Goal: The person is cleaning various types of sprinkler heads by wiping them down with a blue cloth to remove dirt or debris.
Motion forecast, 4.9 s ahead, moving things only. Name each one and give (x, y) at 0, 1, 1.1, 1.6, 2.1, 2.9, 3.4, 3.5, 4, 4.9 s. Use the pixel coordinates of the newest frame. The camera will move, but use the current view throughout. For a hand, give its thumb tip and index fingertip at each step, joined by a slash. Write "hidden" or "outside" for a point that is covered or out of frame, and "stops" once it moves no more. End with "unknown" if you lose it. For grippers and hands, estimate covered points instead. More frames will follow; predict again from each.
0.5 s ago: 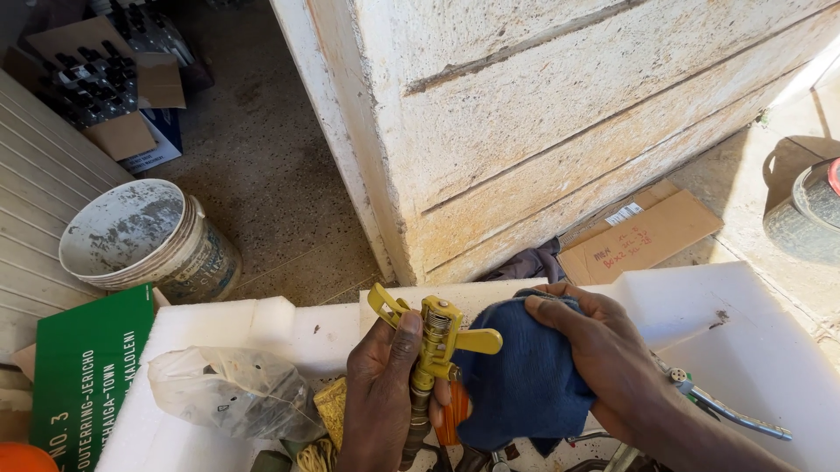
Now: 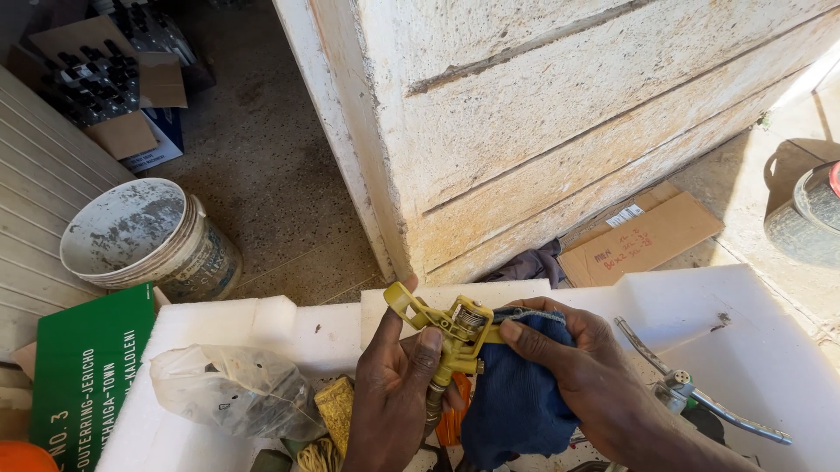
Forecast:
yellow impact sprinkler head: (449, 358) (453, 360) (449, 360) (459, 372) (455, 369) (450, 376) (416, 340) (419, 339) (438, 333) (430, 352)
blue cloth: (520, 391) (520, 385) (522, 383) (514, 400) (507, 415) (518, 412) (496, 429) (484, 430) (481, 430) (487, 437)
left hand: (435, 328)/(418, 278) (450, 340)/(458, 356) (445, 338)/(458, 336) (463, 346)/(481, 330) (454, 344)/(467, 321) (450, 345)/(471, 321) (408, 320)/(406, 286) (408, 319)/(397, 280) (424, 325)/(409, 273) (438, 322)/(375, 282)
right hand: (500, 321)/(488, 321) (523, 302)/(502, 307) (532, 299)/(517, 294) (504, 337)/(485, 334) (484, 361)/(477, 370) (492, 337)/(471, 373) (461, 389)/(467, 408) (443, 431)/(440, 432) (430, 437)/(433, 443) (433, 449)/(450, 448)

